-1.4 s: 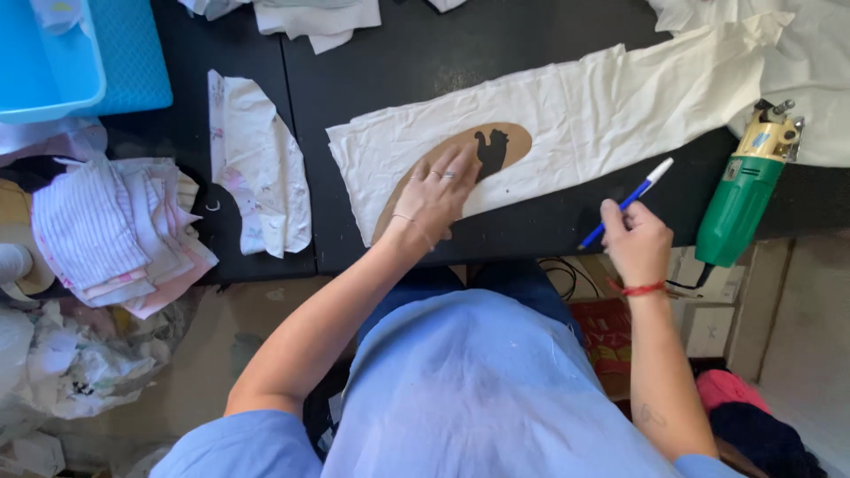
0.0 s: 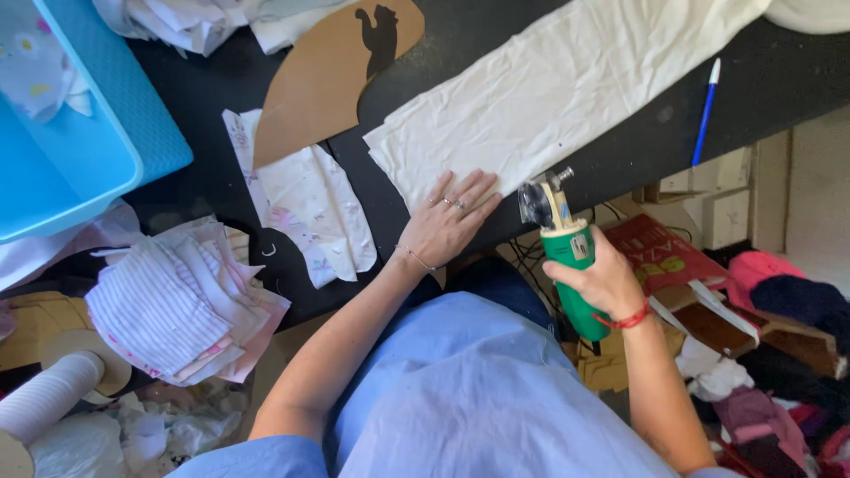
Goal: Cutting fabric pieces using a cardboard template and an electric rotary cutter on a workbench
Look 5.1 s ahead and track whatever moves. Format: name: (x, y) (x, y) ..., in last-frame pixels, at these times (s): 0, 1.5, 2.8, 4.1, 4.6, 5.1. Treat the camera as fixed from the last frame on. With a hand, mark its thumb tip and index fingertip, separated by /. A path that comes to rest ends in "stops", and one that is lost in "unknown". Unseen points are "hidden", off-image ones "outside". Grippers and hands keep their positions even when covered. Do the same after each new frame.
green electric rotary cutter: (568, 259) (507, 212) (601, 151) (657, 88) (632, 55) (581, 53)
left hand: (484, 216)/(503, 196) (474, 211)/(488, 194) (474, 216)/(484, 208) (396, 239)/(400, 234) (395, 241)/(398, 237) (478, 255)/(480, 250)
right hand: (539, 270)/(574, 236) (485, 190)/(510, 208) (551, 151)/(580, 145) (635, 110)/(628, 73) (641, 77)/(619, 45) (611, 70)/(578, 44)

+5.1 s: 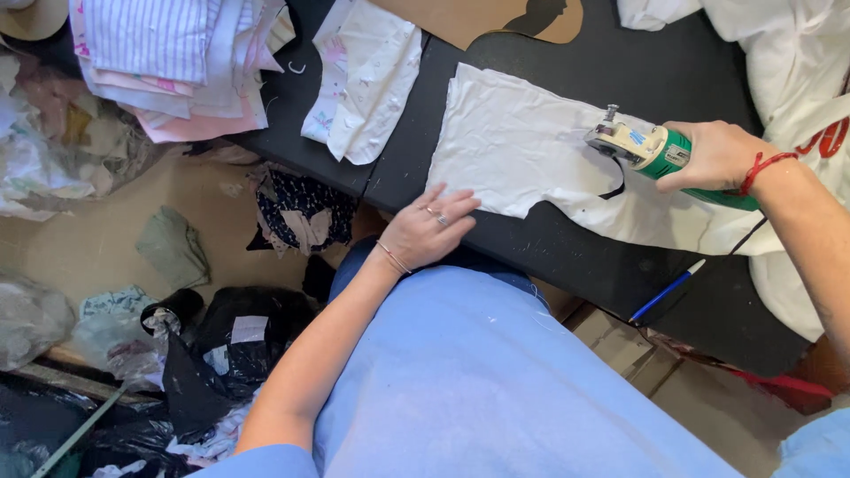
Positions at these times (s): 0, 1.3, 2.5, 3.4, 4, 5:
green electric rotary cutter: (660, 154) (553, 133) (441, 162) (658, 273) (629, 274) (632, 219)
curved cream fabric cutout: hidden hidden hidden (403, 97) (314, 27) (314, 27)
left hand: (465, 222)/(468, 221) (462, 225)/(476, 208) (461, 224)/(469, 205) (384, 67)/(376, 48) (315, 170)/(326, 161) (494, 142)/(504, 138)
right hand: (662, 188)/(654, 154) (572, 163)/(563, 135) (474, 183)/(453, 147) (623, 270)/(638, 262) (594, 274)/(621, 264) (609, 191)/(626, 205)

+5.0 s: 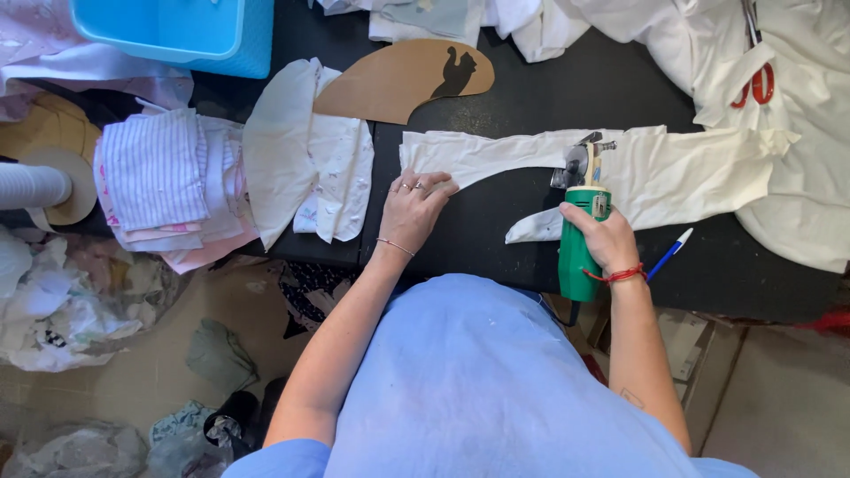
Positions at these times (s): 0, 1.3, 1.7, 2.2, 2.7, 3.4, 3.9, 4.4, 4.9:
green electric rotary cutter: (583, 223) (551, 235) (591, 271) (707, 308) (766, 283) stops
long cream fabric strip: (651, 179) (651, 179) (651, 179) (651, 179) (651, 176) (640, 184) (654, 172) (823, 94) (823, 94)
cream fabric offcut: (471, 154) outside (8, 297) stops
plain brown cardboard template: outside outside outside outside outside outside outside outside (293, 87)
left hand: (447, 194)/(454, 188) (63, 306)/(10, 295) (106, 319)/(93, 309) (499, 220)/(492, 191) (605, 227)/(578, 203) (570, 189)/(567, 163) outside (290, 29)/outside (364, 107)/(378, 100)
right hand: (553, 206)/(580, 210) (538, 226)/(549, 211) (575, 265)/(603, 244) (676, 304)/(718, 322) (725, 279)/(789, 292) (685, 213)/(672, 217) (647, 197)/(658, 193) (780, 168)/(776, 168) (715, 150)/(753, 136)

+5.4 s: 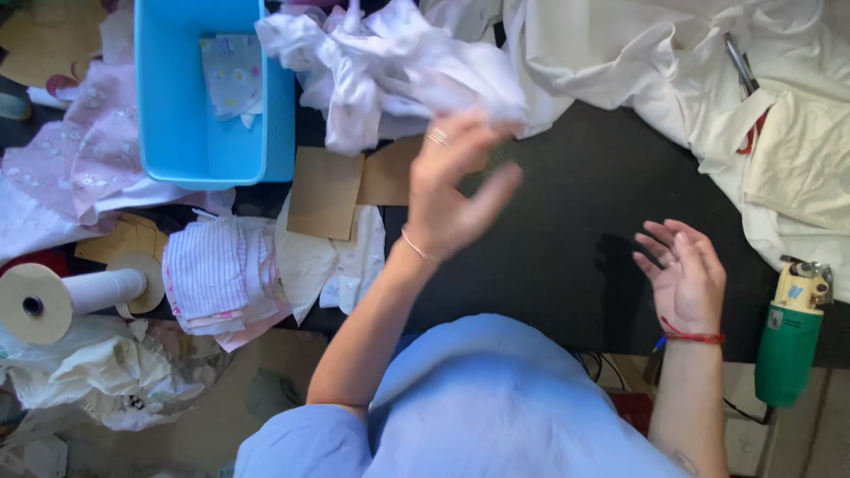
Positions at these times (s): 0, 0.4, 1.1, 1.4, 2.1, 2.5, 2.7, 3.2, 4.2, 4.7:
white printed fabric: (392, 69) (476, 189) (424, 183) (442, 202) (497, 216) (525, 221) (576, 220) (516, 233) (518, 172) (520, 202)
left hand: (515, 165)/(515, 134) (521, 312)/(531, 309) (400, 218)/(384, 223) (480, 316)/(510, 313) (497, 243)/(531, 220) (448, 192)/(460, 183) (465, 266)/(454, 199) (410, 188)/(419, 170) (535, 190)/(595, 167) (539, 252)/(528, 236)
right hand: (681, 236)/(669, 227) (639, 229)/(610, 226) (636, 220)/(646, 208) (485, 269)/(489, 236) (561, 229)/(642, 153) (662, 185)/(658, 186) (789, 186)/(771, 192) (664, 292)/(636, 258) (680, 243)/(700, 244) (660, 270)/(663, 256)

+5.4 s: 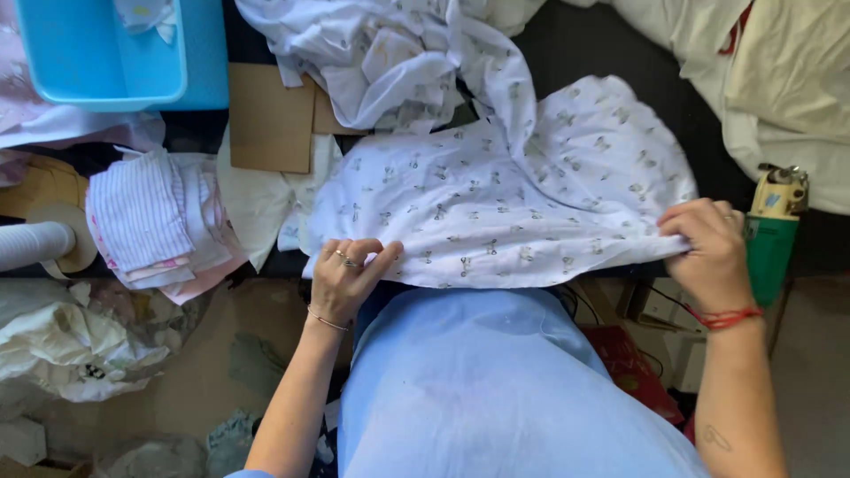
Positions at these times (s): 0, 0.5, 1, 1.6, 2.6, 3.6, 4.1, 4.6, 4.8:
white printed fabric: (498, 193) (482, 191) (527, 180) (525, 195) (529, 207) (526, 161) (510, 164) (519, 127) (519, 127)
left hand: (384, 241)/(394, 245) (328, 239)/(337, 219) (313, 263)/(342, 276) (386, 270)/(401, 275) (377, 295)/(388, 296) (353, 231)/(342, 214) (410, 231)/(406, 204) (318, 152)/(306, 114) (331, 115)/(337, 116)
right hand: (678, 233)/(662, 238) (662, 206)/(660, 197) unknown

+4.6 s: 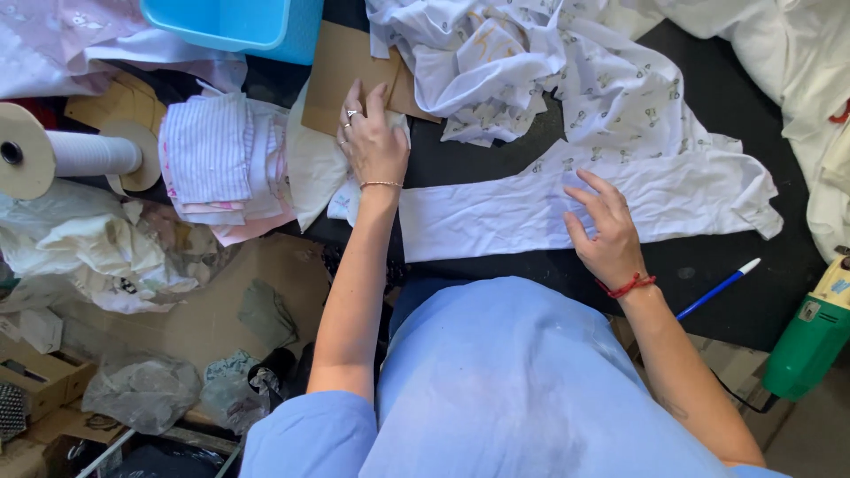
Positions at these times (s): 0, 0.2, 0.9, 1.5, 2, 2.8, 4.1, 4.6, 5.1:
curved cardboard template with black mark: (408, 96) (410, 78) (457, 94) (563, 200) (553, 210) (547, 212) stops
white printed fabric: (584, 159) (584, 159) (584, 159) (584, 159) (584, 159) (584, 159) (619, 146) (623, 138) (633, 128)
left hand: (390, 129)/(389, 90) (415, 97)/(420, 99) (450, 176)/(455, 174) (462, 243)/(466, 240) (461, 247)/(471, 224) (484, 247)/(486, 220) (440, 192)/(437, 187) (566, 139)/(555, 135) (571, 134)/(560, 132)
right hand: (569, 213)/(568, 189) (575, 217)/(573, 195) (589, 232)/(573, 202) (563, 222)/(578, 216) (554, 233)/(595, 222) (624, 193)/(639, 181) (747, 161)/(731, 152) (744, 129)/(755, 133) (776, 114)/(784, 123)

